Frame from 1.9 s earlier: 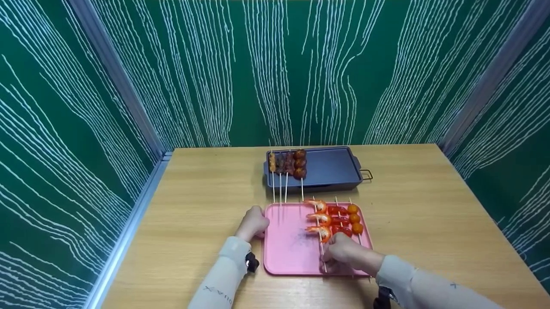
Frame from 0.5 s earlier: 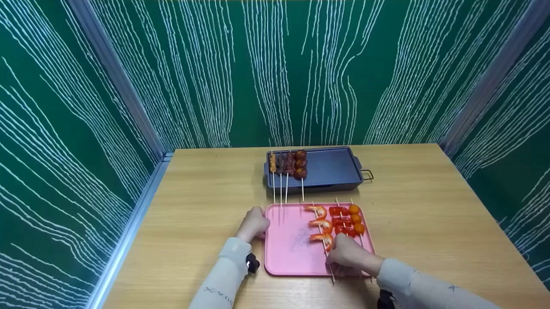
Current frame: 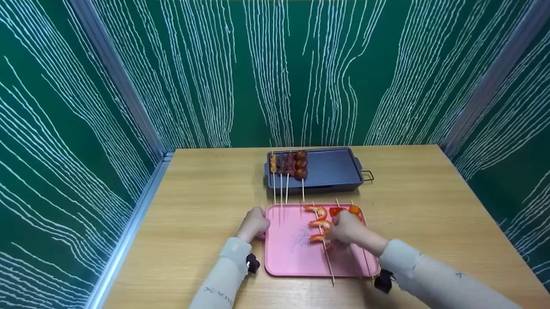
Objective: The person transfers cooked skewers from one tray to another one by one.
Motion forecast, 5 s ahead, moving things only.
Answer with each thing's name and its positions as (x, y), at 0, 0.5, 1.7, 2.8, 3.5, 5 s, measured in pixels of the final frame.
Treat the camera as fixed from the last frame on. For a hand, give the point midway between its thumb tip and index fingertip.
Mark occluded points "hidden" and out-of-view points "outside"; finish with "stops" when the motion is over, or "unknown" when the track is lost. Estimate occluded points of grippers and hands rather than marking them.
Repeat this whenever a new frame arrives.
right hand: (340, 237) (332, 210) (323, 189) (311, 193) (311, 190) (321, 189)

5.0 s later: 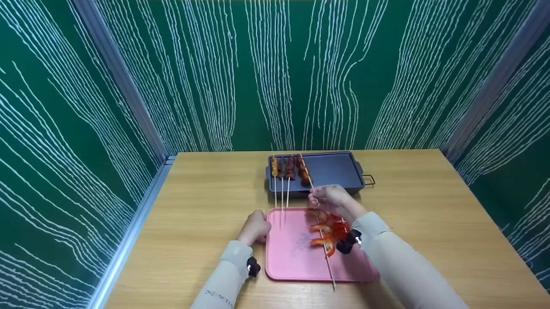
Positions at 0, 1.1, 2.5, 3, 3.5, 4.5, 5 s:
brown mushroom skewer: (303, 171) (310, 168) (308, 184) (311, 194) (314, 205) (303, 223) (297, 224)
right hand: (322, 192) (327, 197) (330, 217) (334, 229) (334, 243) (325, 257) (319, 258)

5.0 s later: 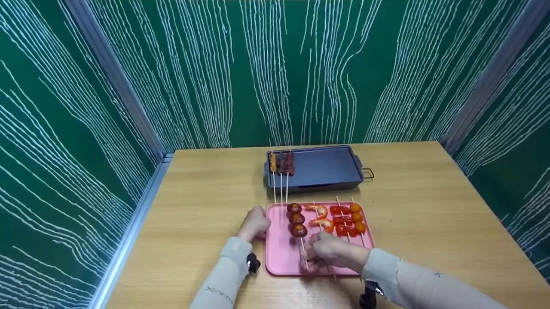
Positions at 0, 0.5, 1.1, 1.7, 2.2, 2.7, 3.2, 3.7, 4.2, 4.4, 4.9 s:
right hand: (319, 253) (316, 256) (321, 263) (323, 254) (322, 225) (322, 212) (316, 199) (308, 191) (301, 191) (299, 191) (298, 188)

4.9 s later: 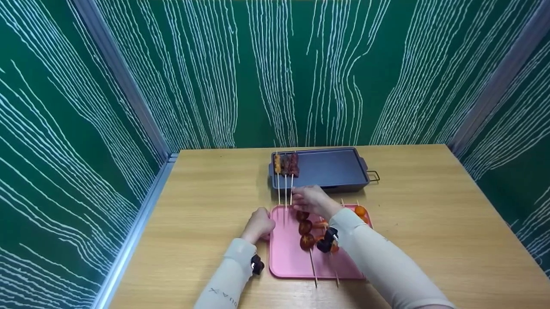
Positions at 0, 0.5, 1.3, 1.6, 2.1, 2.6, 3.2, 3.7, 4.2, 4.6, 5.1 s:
red meat skewer: (294, 165) (294, 165) (297, 164) (298, 163) (298, 162) (300, 162) (299, 166) (302, 178) (304, 188) (305, 197) (298, 208)
right hand: (303, 189) (298, 191) (304, 189) (305, 188) (306, 189) (307, 193) (309, 202) (313, 215) (317, 226) (319, 234) (317, 247)

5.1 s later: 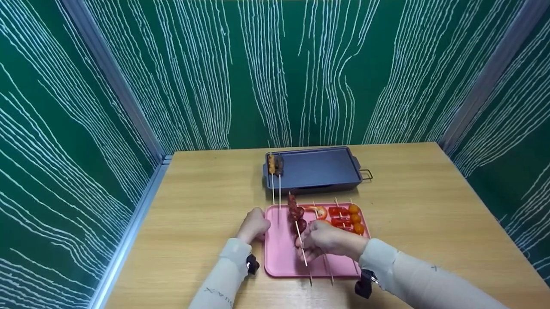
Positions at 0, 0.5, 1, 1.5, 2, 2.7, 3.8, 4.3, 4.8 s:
red meat skewer: (292, 208) (289, 216) (287, 222) stops
left hand: (275, 222) (274, 222) (274, 222) (274, 222) (275, 222) (274, 222) (276, 207) (280, 191) (281, 191)
right hand: (311, 245) (306, 250) (303, 258) (301, 259) (303, 258) (333, 224) (378, 227) (381, 235) (383, 236)

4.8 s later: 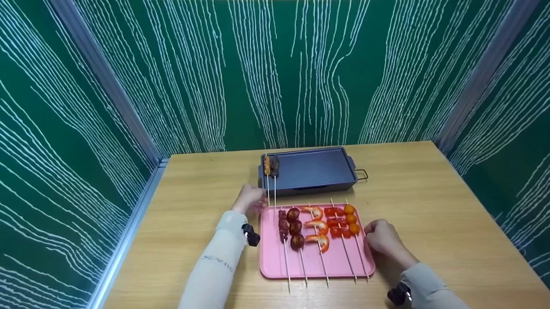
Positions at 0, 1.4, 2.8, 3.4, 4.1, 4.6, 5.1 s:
golden chicken skewer: (266, 165) (267, 165) (260, 153) (254, 163) (254, 178) (254, 191) (261, 208)
left hand: (276, 192) (281, 192) (276, 185) (272, 198) (269, 212) (270, 225) (275, 240)

